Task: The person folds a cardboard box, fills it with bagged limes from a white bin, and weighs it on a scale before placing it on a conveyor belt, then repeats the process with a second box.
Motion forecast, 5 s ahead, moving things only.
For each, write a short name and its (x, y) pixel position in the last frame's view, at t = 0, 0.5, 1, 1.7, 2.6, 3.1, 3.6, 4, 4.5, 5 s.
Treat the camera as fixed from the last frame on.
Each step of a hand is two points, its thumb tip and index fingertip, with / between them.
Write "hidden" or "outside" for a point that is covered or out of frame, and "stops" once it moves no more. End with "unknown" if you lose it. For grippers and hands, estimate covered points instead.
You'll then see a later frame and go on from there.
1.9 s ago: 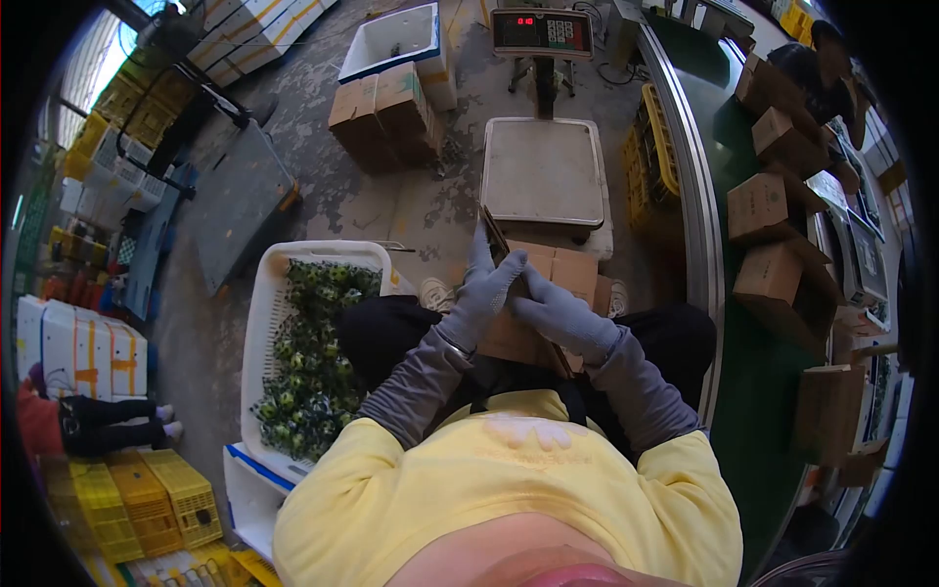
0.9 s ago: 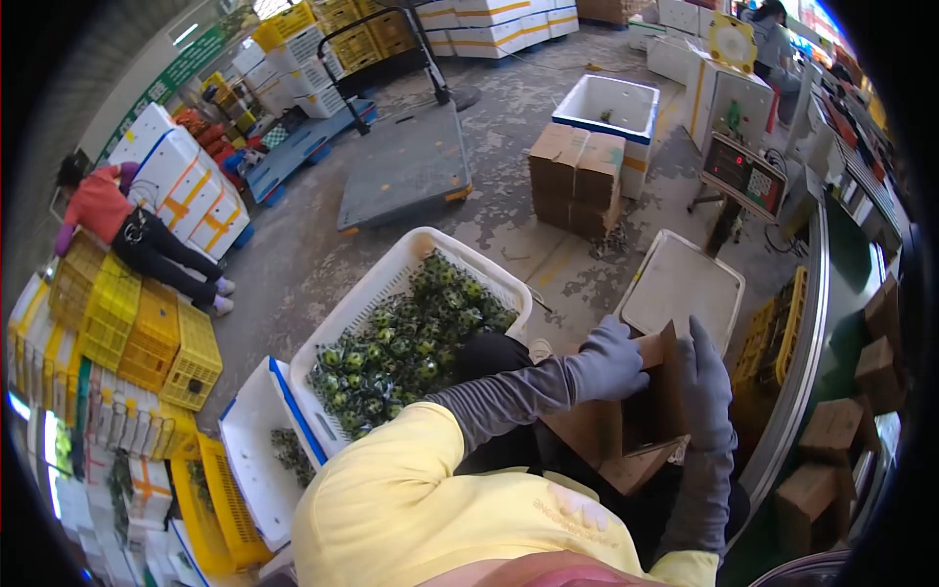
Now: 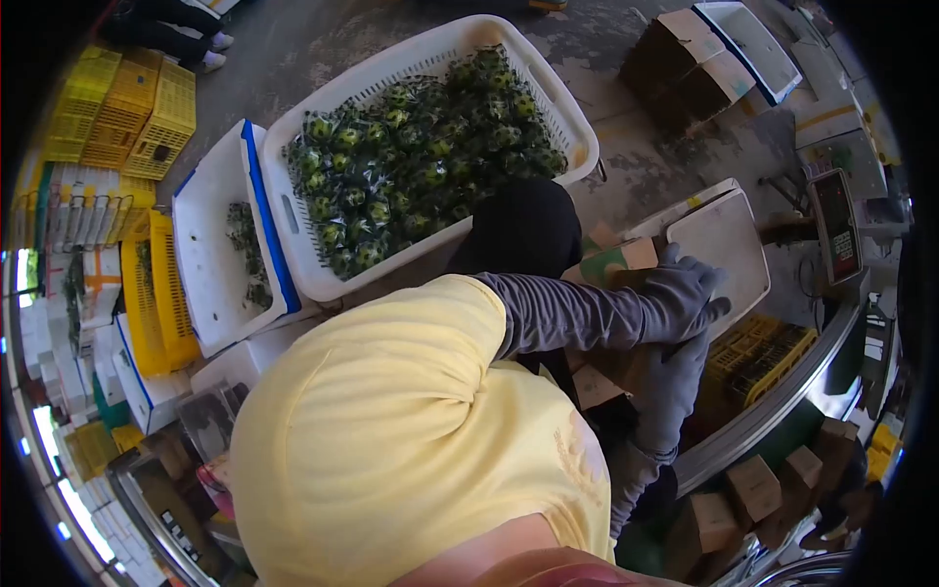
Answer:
brown cardboard box with green print: (634, 330) (705, 242) (499, 105) (472, 125) (474, 128) (495, 98) (677, 175) (635, 149) (631, 168) (629, 183)
handful of bagged limes: hidden hidden hidden (406, 168) (422, 133) (521, 146) (652, 183) (609, 157) (625, 180) (630, 196)
handful of bagged limes: hidden hidden hidden hidden hidden hidden hidden hidden (460, 129) (499, 111)
left hand: (720, 309)/(718, 271) (521, 129)/(501, 85) (461, 155)/(460, 130) (404, 182)/(404, 162) (427, 128)/(423, 124) (450, 59)/(452, 38) (427, 110)/(405, 82) (443, 162)/(449, 125) (461, 155)/(468, 132) (505, 108)/(504, 84)
right hand: (669, 337)/(715, 322) (714, 267)/(772, 260) (530, 97)/(549, 76) (496, 120)/(522, 90) (494, 124)/(514, 106) (556, 101)/(540, 98) (672, 198)/(643, 169) (642, 174)/(607, 143) (635, 194)/(631, 182) (667, 236)/(649, 209)

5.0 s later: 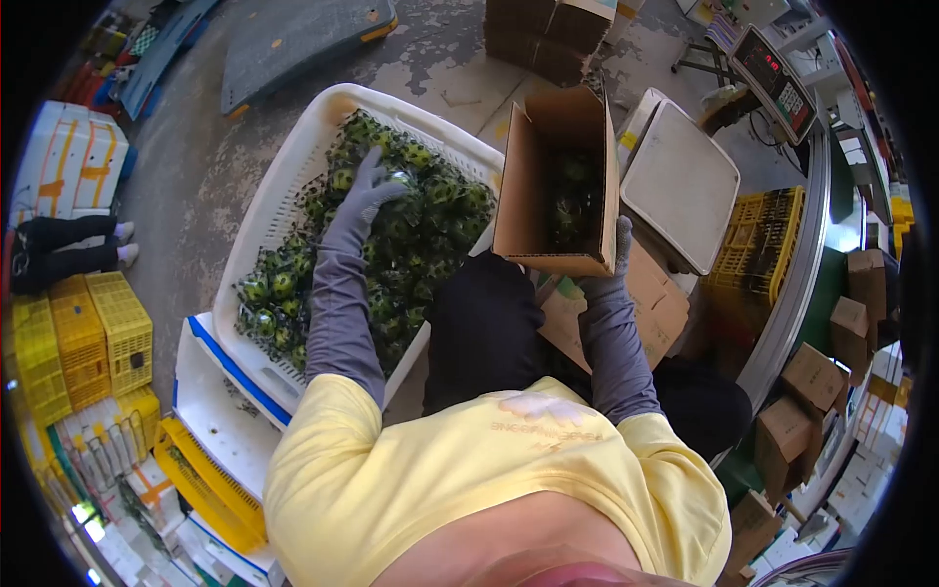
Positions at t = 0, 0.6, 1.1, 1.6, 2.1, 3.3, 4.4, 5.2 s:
brown cardboard box with green print: (560, 183) (573, 196) (643, 189) (708, 193) (709, 210) (709, 210) (712, 217) (701, 171)
handful of bagged limes: (569, 198) (580, 215) hidden hidden hidden hidden hidden hidden
handful of bagged limes: (396, 188) (459, 196) (633, 189) (700, 188) (702, 210) (702, 210) hidden hidden
bagged green lime: hidden hidden hidden hidden hidden (667, 186) (724, 218) (703, 179)
left hand: (399, 186)/(385, 154) (443, 171)/(466, 162) (618, 187)/(606, 167) (686, 158)/(706, 131) (645, 145)/(654, 97) (660, 204)/(684, 160) (698, 183)/(712, 151) (694, 123)/(681, 119)
right hand: (626, 219)/(594, 200) (636, 233)/(606, 217) (683, 245)/(658, 217) (667, 216)/(645, 207) (706, 249)/(688, 233) (706, 280)/(688, 267) (738, 243)/(730, 236) (743, 197)/(730, 188)

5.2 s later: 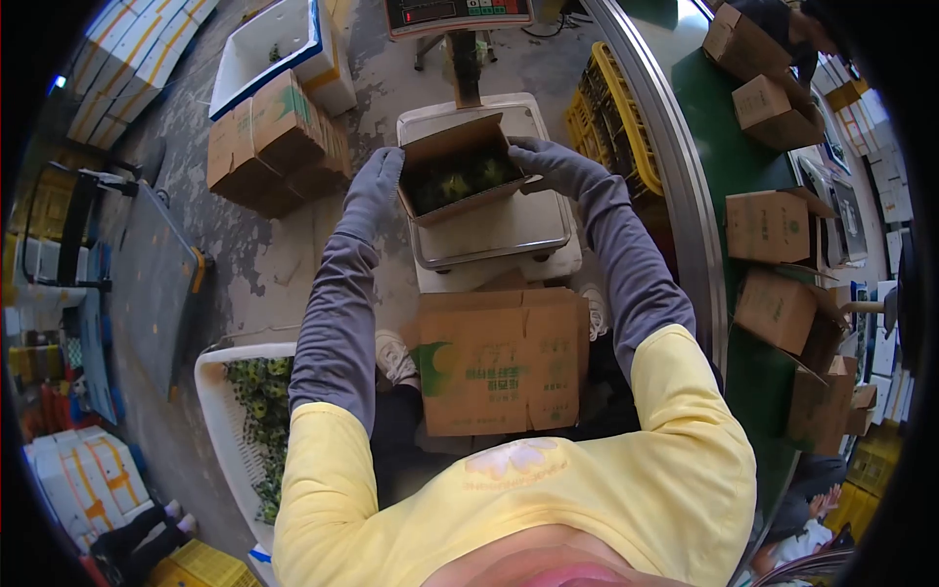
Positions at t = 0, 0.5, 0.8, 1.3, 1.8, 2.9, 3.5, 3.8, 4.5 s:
brown cardboard box with green print: (459, 170) (448, 173) (455, 182) (493, 160) (757, 153) hidden (747, 158) stops
brown cardboard box with green print: (499, 362) (499, 362) (499, 362) (499, 362) (499, 362) (495, 375) (462, 397) (454, 337) (503, 418)
bagged green lime: (455, 186) (445, 184) (459, 195) (494, 174) hidden hidden hidden hidden hidden
left hand: (397, 151)/(396, 151) (407, 188)/(411, 177) (418, 197)/(420, 190) (451, 181)/(456, 169) (740, 126)/(714, 133) (446, 358)/(445, 347) (472, 361)/(452, 346) (468, 316)/(465, 302) (489, 328)/(492, 303)
right hand: (510, 151)/(506, 147) (483, 159)/(475, 152) (499, 168)/(488, 153) (579, 144)/(565, 138) (618, 200)/(608, 189) (542, 328)/(584, 307) (525, 358)/(548, 324) (542, 317)/(466, 311) (560, 443)/(522, 349)

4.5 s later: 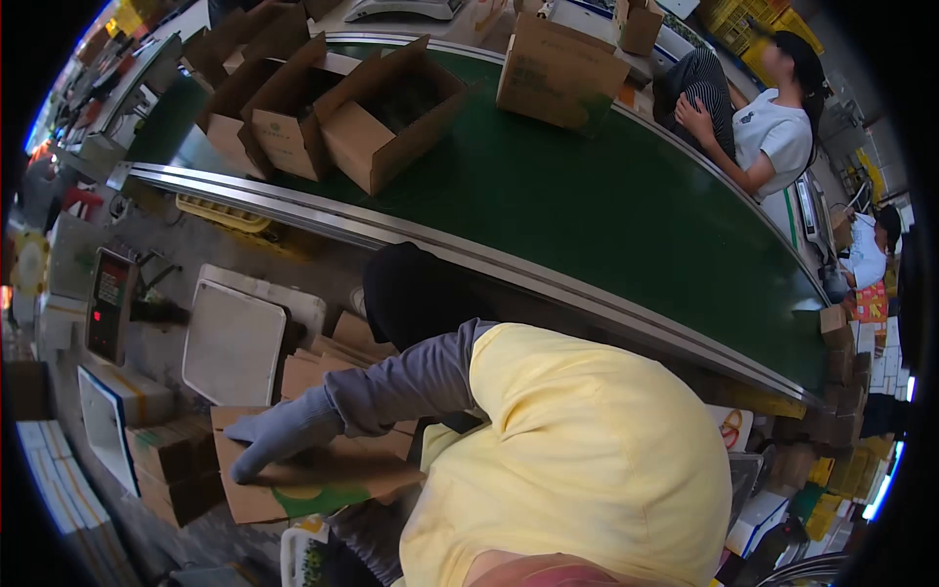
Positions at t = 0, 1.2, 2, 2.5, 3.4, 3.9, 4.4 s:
brown cardboard box with green print: (308, 467) (318, 458) (296, 459) (305, 458) (291, 437) (290, 361) (281, 413)
left hand: (258, 436)/(258, 418) (272, 453)/(258, 451) (264, 484)/(250, 480) (286, 458)/(290, 460) (231, 473)/(226, 463) (293, 415)/(272, 427) (305, 393)/(277, 396)
right hand: (243, 473)/(240, 440) (287, 469)/(258, 459) (242, 426)/(239, 431) (260, 460)/(254, 458) (303, 447)/(254, 427) (294, 359)/(256, 286) (289, 403)/(239, 348)

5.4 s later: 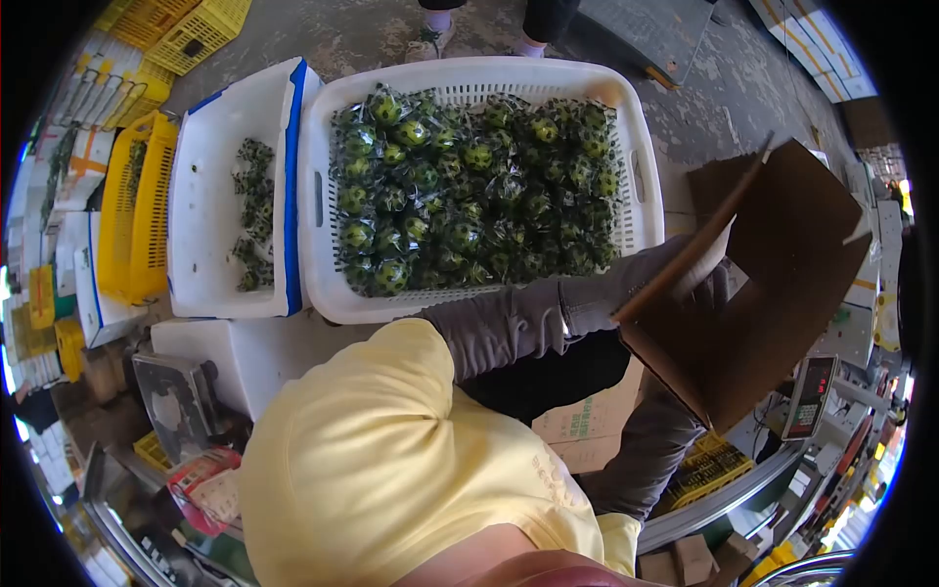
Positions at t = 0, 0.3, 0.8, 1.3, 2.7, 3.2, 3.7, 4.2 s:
brown cardboard box with green print: (745, 286) (746, 259) (641, 214) (557, 185) (558, 196) (683, 241) (679, 283) (719, 372)
handful of bagged limes: (386, 109) (386, 109) (386, 109) (386, 96) hidden (696, 237) (667, 309) (713, 393)
bagged green lime: hidden hidden hidden hidden hidden (498, 151) (672, 171) (737, 373)
left hand: (690, 291)/(706, 268) (652, 209)/(666, 185) (591, 187)/(591, 161) (410, 97)/(385, 82) (533, 165)/(545, 161) (506, 161)/(495, 139) (689, 198)/(680, 127) (738, 382)/(732, 343)
right hand: (730, 320)/(730, 296) (718, 294)/(712, 269) (713, 257)/(698, 231) (592, 186)/(606, 169) (608, 204)/(596, 196) (680, 271)/(659, 243) (693, 342)/(684, 313) (695, 423)/(700, 390)

